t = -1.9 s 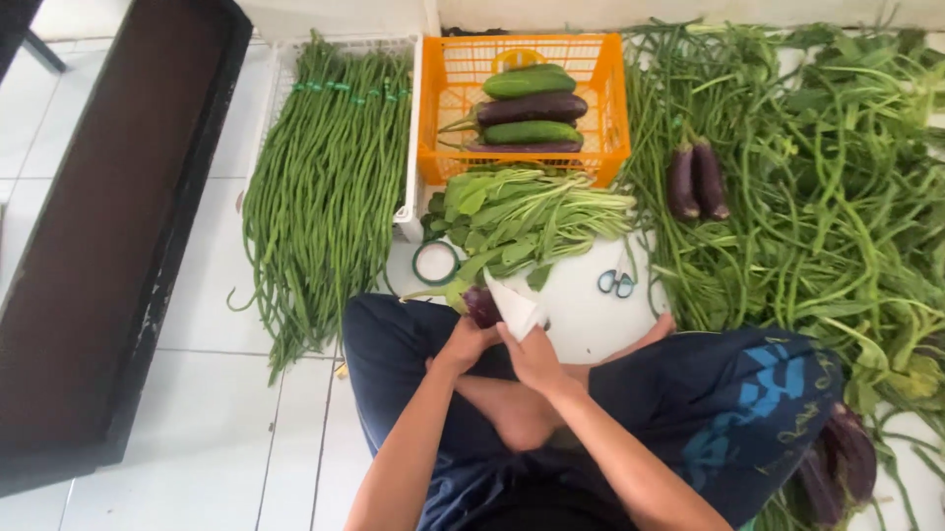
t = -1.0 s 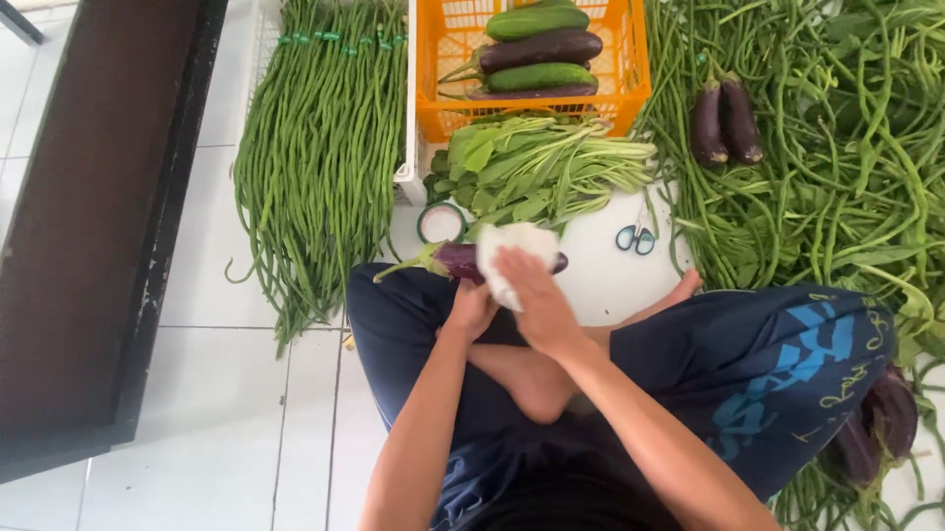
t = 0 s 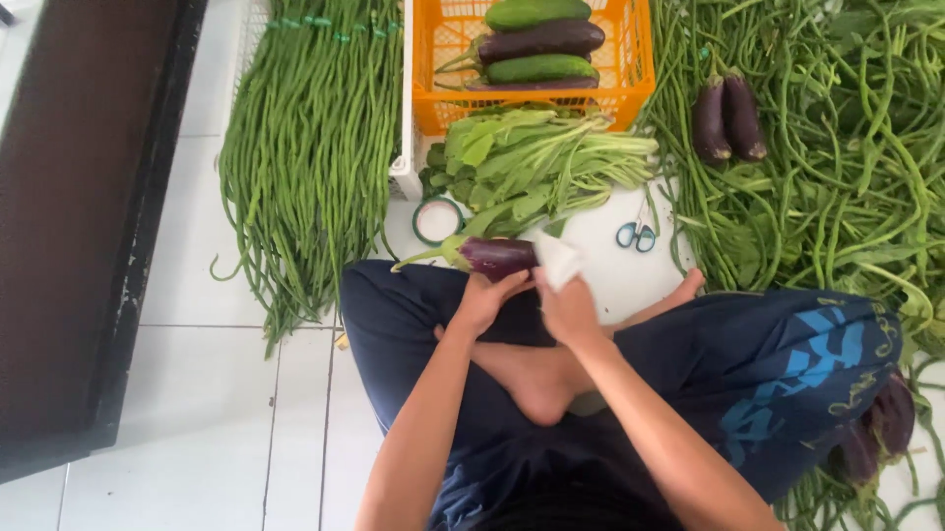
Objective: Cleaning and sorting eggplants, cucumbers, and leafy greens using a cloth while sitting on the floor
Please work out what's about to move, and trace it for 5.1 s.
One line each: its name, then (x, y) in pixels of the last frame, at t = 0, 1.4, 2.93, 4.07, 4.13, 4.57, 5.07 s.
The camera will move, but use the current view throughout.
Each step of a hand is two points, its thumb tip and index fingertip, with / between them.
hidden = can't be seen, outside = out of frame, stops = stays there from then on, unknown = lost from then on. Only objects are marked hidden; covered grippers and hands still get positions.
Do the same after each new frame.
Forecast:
long purple eggplant: (499, 257) (616, 265) (623, 259) (615, 256) stops
white cloth: (557, 258) (616, 278) (622, 278) (617, 276) stops
right hand: (523, 262)/(549, 268) (653, 251)/(617, 257) (654, 236)/(622, 244) (644, 238)/(612, 238) (648, 236)/(616, 239) (641, 241)/(609, 238) (641, 245)/(609, 238)

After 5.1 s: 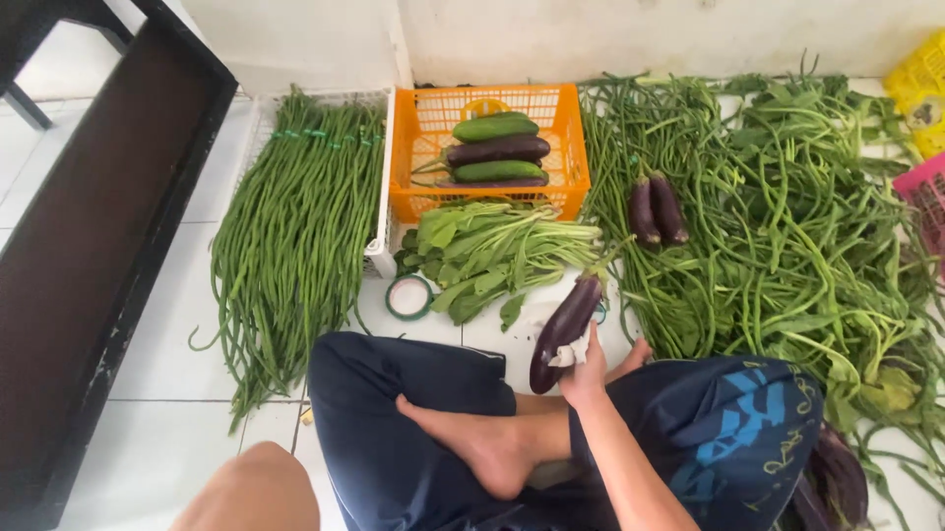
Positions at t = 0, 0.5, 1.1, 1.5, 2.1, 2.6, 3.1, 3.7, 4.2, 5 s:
long purple eggplant: (569, 327) (545, 335) (503, 331) (480, 346) (497, 340) (473, 325) (493, 363) (531, 312) (521, 321) (469, 291)
white cloth: (570, 348) (550, 356) (603, 278) (476, 324) (580, 316) (472, 392) (579, 375) (594, 282) (565, 254) (508, 347)
left hand: (242, 300)/(250, 252) (534, 336)/(517, 309) (503, 330)/(504, 317) (479, 331)/(489, 324) (486, 328)/(501, 333) (462, 341)/(478, 342) (470, 342)/(493, 340) (534, 320)/(533, 285) (517, 300)/(526, 307) (467, 296)/(456, 268)
right hand: (592, 319)/(565, 314) (566, 318)/(556, 330) (568, 283)/(602, 291) (467, 365)/(476, 329) (579, 306)/(604, 308) (458, 433)/(474, 413) (612, 369)/(610, 342) (558, 308)/(568, 265) (534, 269)/(547, 280) (513, 285)/(529, 312)

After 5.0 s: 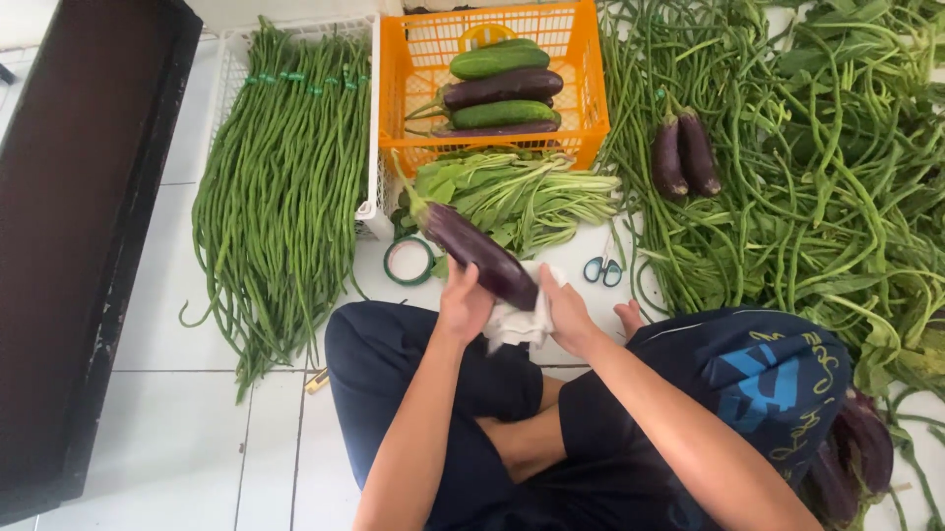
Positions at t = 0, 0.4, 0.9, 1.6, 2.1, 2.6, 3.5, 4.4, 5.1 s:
long purple eggplant: (477, 255) (490, 263) (492, 266) (496, 270) (524, 285) (505, 278) (519, 285) (452, 253) (522, 290)
white cloth: (520, 319) (541, 339) (547, 345) (546, 252) (591, 228) (525, 246) (565, 279) (508, 312) (594, 245)
left hand: (474, 262)/(462, 230) (487, 274)/(478, 240) (491, 270)/(475, 235) (480, 259)/(491, 253) (526, 265)/(521, 248) (502, 255)/(496, 238) (510, 271)/(504, 251) (445, 253)/(450, 241) (540, 284)/(525, 253)
right hand: (525, 253)/(543, 277) (522, 267)/(544, 282) (526, 279)/(550, 296) (576, 239)/(568, 236) (577, 235)/(599, 213) (514, 269)/(522, 253) (566, 261)/(574, 262) (496, 312)/(507, 296) (582, 255)/(586, 249)

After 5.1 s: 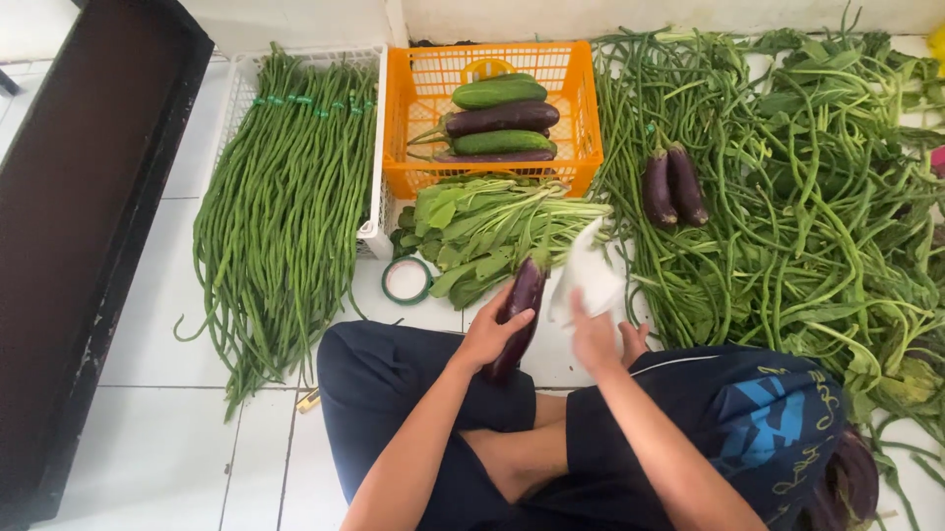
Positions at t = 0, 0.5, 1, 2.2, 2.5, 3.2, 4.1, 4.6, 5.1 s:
long purple eggplant: (517, 317) (458, 284) (470, 288) (486, 307) (486, 309) (490, 312) (509, 328) stops
white cloth: (588, 274) (481, 330) (489, 336) (518, 354) (521, 371) (518, 380) (550, 288) (570, 279) (574, 277)
left hand: (535, 311)/(520, 281) (451, 271)/(470, 285) (453, 278)/(493, 276) (471, 303)/(478, 281) (459, 290)/(480, 275) (458, 289)/(490, 275) (498, 290)/(508, 294) (529, 293)/(526, 287) (525, 301)/(525, 284)
right hand: (576, 284)/(579, 278) (484, 376)/(469, 344) (496, 372)/(466, 344) (529, 309)/(553, 327) (523, 315)/(537, 323) (516, 320)/(529, 332) (567, 297)/(559, 282) (569, 288)/(569, 273) (579, 281)/(578, 266)

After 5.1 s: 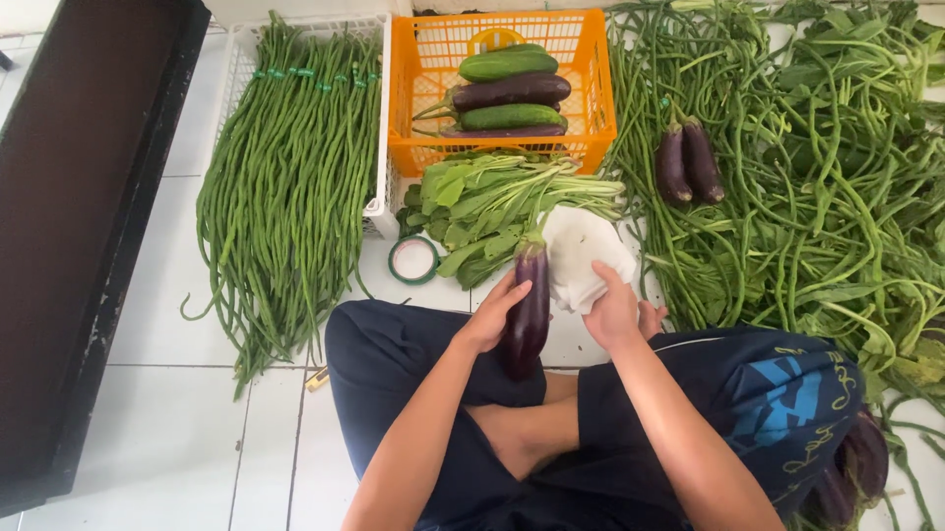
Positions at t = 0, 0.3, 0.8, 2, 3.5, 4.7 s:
long purple eggplant: (527, 310) (523, 305) (502, 296) (503, 304) (499, 302) (474, 274)
white cloth: (586, 257) (566, 271) (551, 280) (555, 278) (548, 273) (500, 297)
left hand: (537, 281)/(536, 263) (524, 270)/(526, 259) (507, 274)/(512, 263) (503, 277)/(522, 274) (504, 265)/(519, 280) (460, 252)/(485, 254)
right hand: (592, 261)/(591, 246) (543, 277)/(561, 262) (529, 277)/(550, 271) (546, 269)/(569, 266) (546, 277)/(561, 269) (505, 332)/(492, 307)

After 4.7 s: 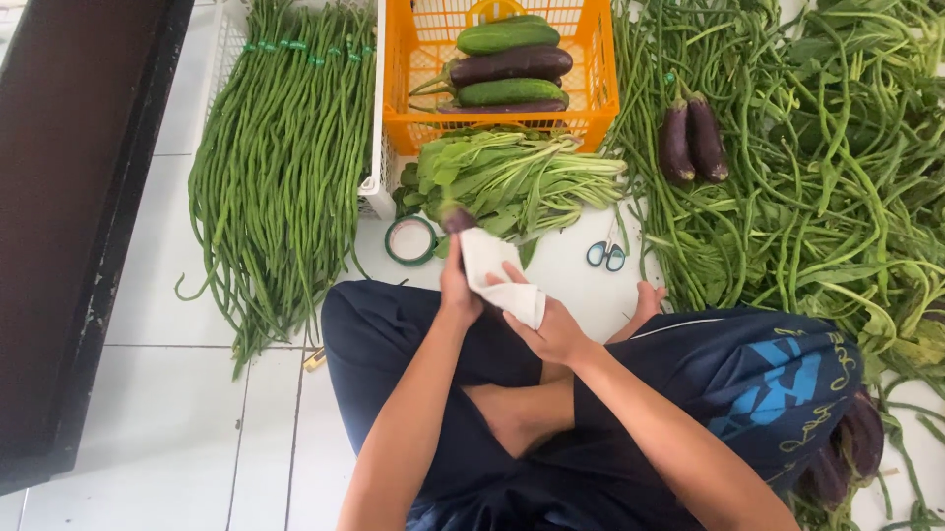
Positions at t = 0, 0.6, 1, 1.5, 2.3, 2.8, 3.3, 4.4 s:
long purple eggplant: (472, 254) (492, 269) (515, 302) (444, 257) (494, 270) (503, 266) (497, 268) (482, 257)
white cloth: (499, 276) (539, 269) (542, 255) (481, 292) (521, 322) (555, 294) (558, 288) (531, 276)
left hand: (458, 231)/(484, 233) (471, 231)/(498, 239) (514, 246)/(522, 252) (413, 238)/(448, 232) (472, 247)/(472, 214) (482, 255)/(488, 219) (487, 245)/(480, 231) (467, 237)/(455, 225)
right hand: (503, 311)/(490, 286) (532, 274)/(538, 267) (527, 279)/(541, 246) (488, 339)/(471, 315) (522, 263)/(540, 279) (551, 269)/(560, 301) (535, 268)/(569, 294) (544, 289)/(543, 262)

